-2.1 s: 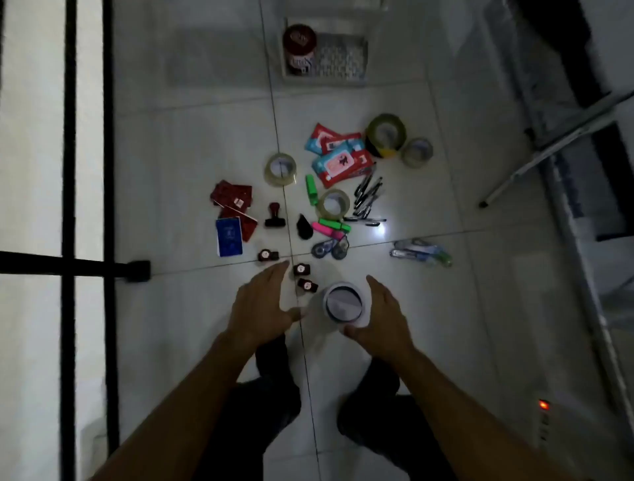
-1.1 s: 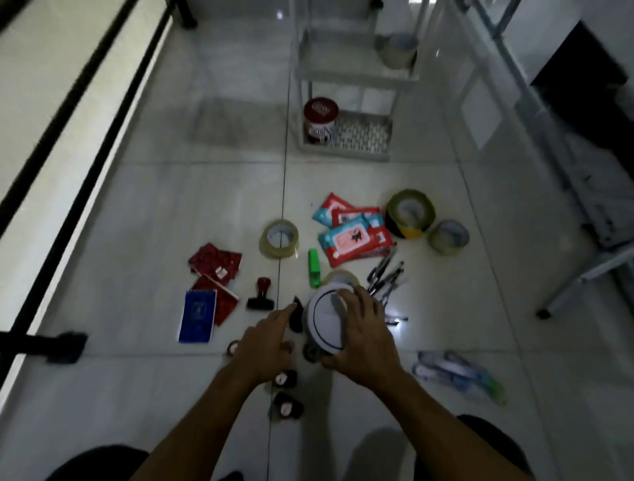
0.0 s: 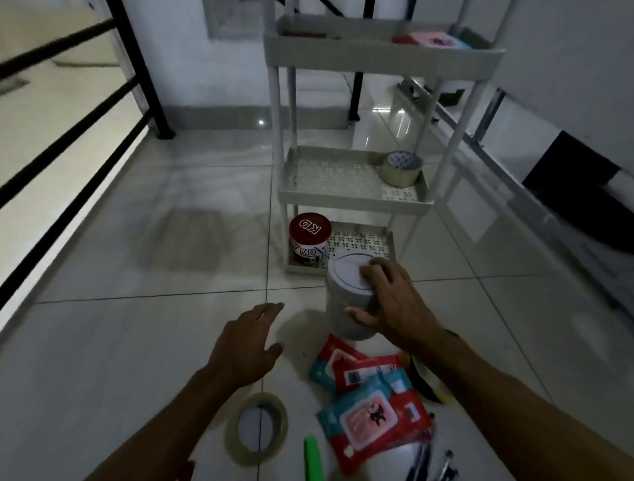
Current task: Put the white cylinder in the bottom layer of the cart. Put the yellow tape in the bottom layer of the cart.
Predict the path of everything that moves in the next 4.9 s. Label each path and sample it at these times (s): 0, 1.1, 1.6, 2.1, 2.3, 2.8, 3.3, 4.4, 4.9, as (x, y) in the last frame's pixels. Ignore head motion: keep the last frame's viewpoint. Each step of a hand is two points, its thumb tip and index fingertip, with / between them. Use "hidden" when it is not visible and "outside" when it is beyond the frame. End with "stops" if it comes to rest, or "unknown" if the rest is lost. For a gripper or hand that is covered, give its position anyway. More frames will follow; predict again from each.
white cylindrical container: (353, 296) (349, 239) (349, 242) (355, 239) stops
white tiered cart: (365, 124) (365, 124) (365, 124) (365, 124) (365, 124) (356, 170) (364, 163) stops
yellow and black tape roll: (431, 380) (431, 380) (431, 380) (431, 380) (431, 380) (431, 380) (431, 380) (431, 380) (441, 363)
left hand: (286, 341)/(279, 297) (305, 291)/(290, 268) (305, 291)/(292, 268) (306, 288)/(284, 264) (297, 259)/(273, 236) (299, 224)/(288, 213) (301, 282)/(283, 244) outside/(324, 389) (329, 395)/(321, 334)
right hand: (348, 314)/(360, 267) (341, 248)/(356, 222) (340, 247)/(356, 225) (370, 247)/(390, 235) (393, 219)/(425, 204) (415, 200)/(438, 189) (396, 272)/(412, 245) outside/(548, 460) (453, 427)/(452, 368)

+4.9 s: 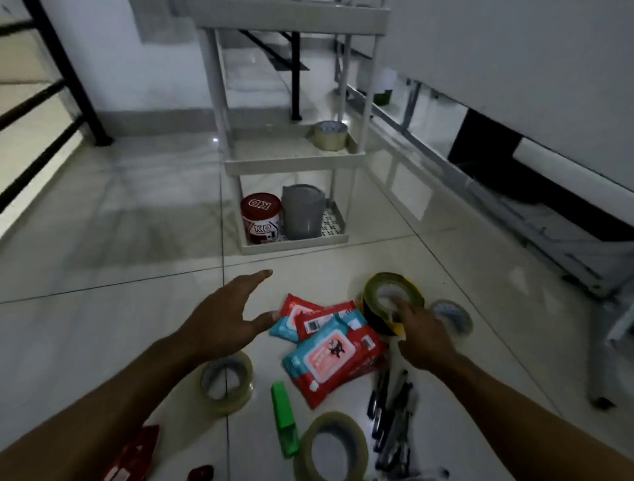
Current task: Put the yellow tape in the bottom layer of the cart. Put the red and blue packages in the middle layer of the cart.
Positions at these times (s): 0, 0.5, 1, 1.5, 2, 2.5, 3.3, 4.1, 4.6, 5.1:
yellow and black tape roll: (391, 301) (360, 269) (340, 255) (335, 238) (328, 204) (333, 199) (333, 205) stops
red and blue wipe packages: (328, 347) (328, 347) (328, 347) (328, 347) (328, 347) (328, 347) (328, 347) (324, 348) (320, 336) (322, 336)
left hand: (282, 311)/(271, 265) (300, 256)/(292, 227) (326, 220)/(322, 184) (318, 213)/(320, 186) (308, 216)/(313, 190) (306, 217)/(313, 189) (288, 250)/(279, 220) (322, 388)/(300, 321) (322, 368)/(323, 308) (316, 360)/(303, 298)
right hand: (403, 345)/(396, 295) (365, 264)/(365, 251) (351, 225)/(347, 221) (330, 237)/(339, 204) (321, 200)/(332, 185) (324, 226)/(323, 194) (313, 255)/(315, 221) (348, 380)/(334, 306) (340, 368)/(340, 298) (321, 337)/(326, 297)

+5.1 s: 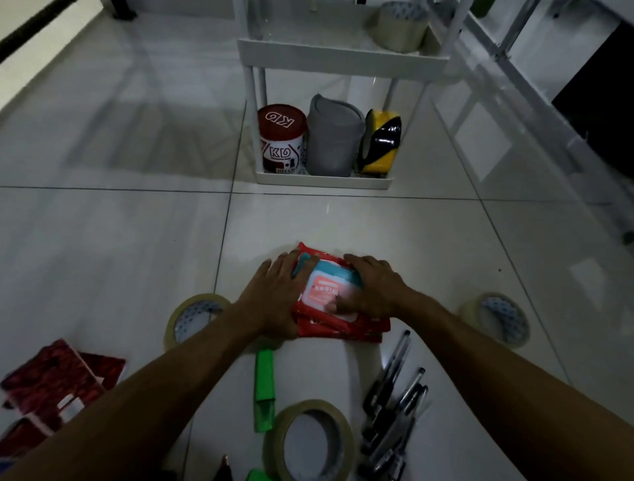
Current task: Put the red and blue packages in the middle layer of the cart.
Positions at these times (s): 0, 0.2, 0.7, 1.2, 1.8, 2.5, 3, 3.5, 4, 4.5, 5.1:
red and blue wipe packages: (332, 296) (334, 298) (331, 308) (323, 307) (376, 166) outside outside outside outside outside outside
left hand: (316, 329)/(315, 253) (312, 328)/(319, 251) (303, 320)/(319, 252) (295, 309)/(288, 228) (294, 151)/(275, 74) outside outside outside outside outside outside
right hand: (327, 305)/(344, 255) (325, 309)/(345, 252) (313, 300)/(333, 272) (303, 310)/(317, 288) (363, 132)/(379, 137) unknown

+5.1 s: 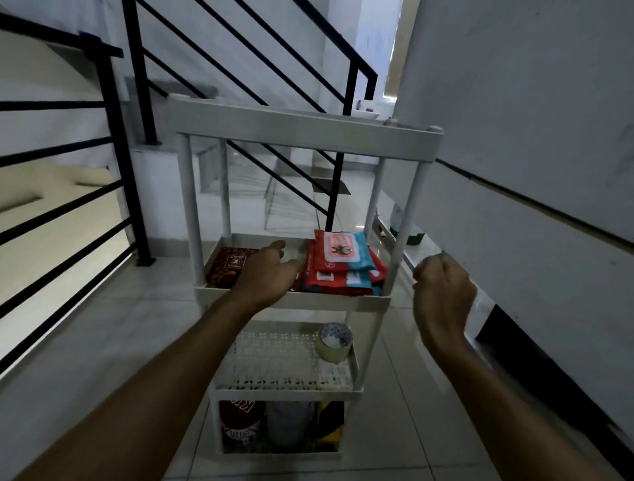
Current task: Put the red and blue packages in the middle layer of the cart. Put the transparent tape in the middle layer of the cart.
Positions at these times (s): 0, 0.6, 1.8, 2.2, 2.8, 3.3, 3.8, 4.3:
red and blue wipe packages: (342, 261) (355, 260) stops
transparent tape roll: outside outside outside outside outside outside outside (252, 387)
transparent tape roll: outside outside outside outside outside outside outside (302, 381)
left hand: (300, 261)/(284, 239) (358, 278)/(349, 253) (349, 322)/(330, 275) outside/(229, 427) outside outside outside (247, 410)/(254, 386)
right hand: (437, 258)/(420, 266) (379, 299)/(375, 265) (356, 336)/(386, 320) outside/(292, 453) outside outside outside (307, 405)/(303, 380)

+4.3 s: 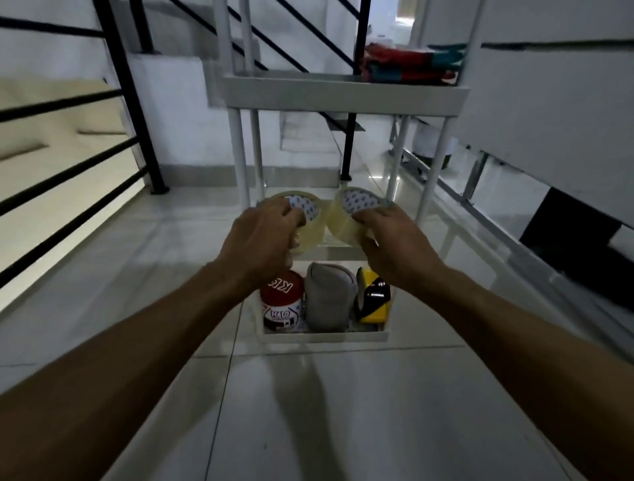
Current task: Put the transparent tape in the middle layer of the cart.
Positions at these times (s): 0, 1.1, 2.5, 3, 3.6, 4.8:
transparent tape roll: (299, 218) (286, 210) (277, 214) stops
transparent tape roll: (355, 214) (334, 217) stops
transparent tape roll: hidden hidden outside (300, 386) (304, 218) (304, 228)
left hand: (295, 244)/(300, 219) (293, 235)/(299, 207) outside (261, 388)/(254, 342) (267, 245)/(252, 206) (264, 254)/(251, 209)
right hand: (364, 238)/(355, 214) (342, 232)/(330, 213) outside (327, 376)/(318, 388) (315, 212)/(317, 217) (314, 240)/(317, 236)

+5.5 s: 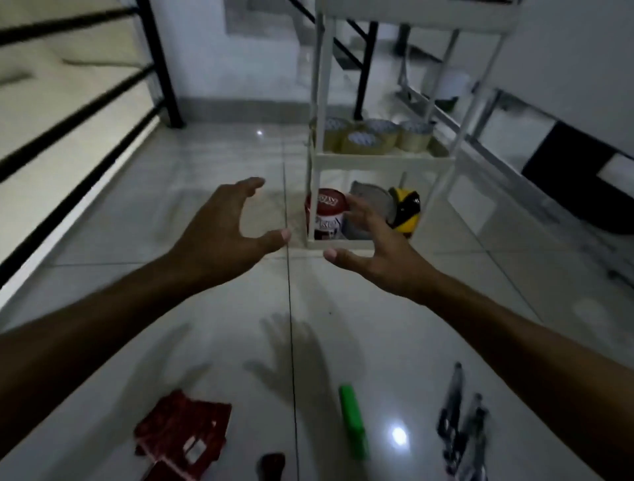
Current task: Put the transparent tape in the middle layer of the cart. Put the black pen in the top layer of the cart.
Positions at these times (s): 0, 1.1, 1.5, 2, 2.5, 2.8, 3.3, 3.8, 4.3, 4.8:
bunch of black pens: (464, 426) (464, 426) (457, 441) (456, 442) (446, 440) (452, 448) (452, 445) (466, 433) (484, 350) outside
left hand: (293, 230)/(265, 170) (445, 445)/(432, 390) (465, 427)/(440, 385) (457, 426)/(465, 416) (400, 393)/(409, 375) (397, 397)/(405, 373) (387, 399)/(393, 373) (393, 390)/(399, 365) (416, 330)/(419, 306) outside
right hand: (327, 250)/(344, 195) outside outside/(492, 478) (485, 458)/(476, 392) (478, 465)/(446, 403) (475, 471)/(452, 423) (467, 454)/(464, 436) (455, 439)/(457, 427) (470, 345)/(478, 348) outside

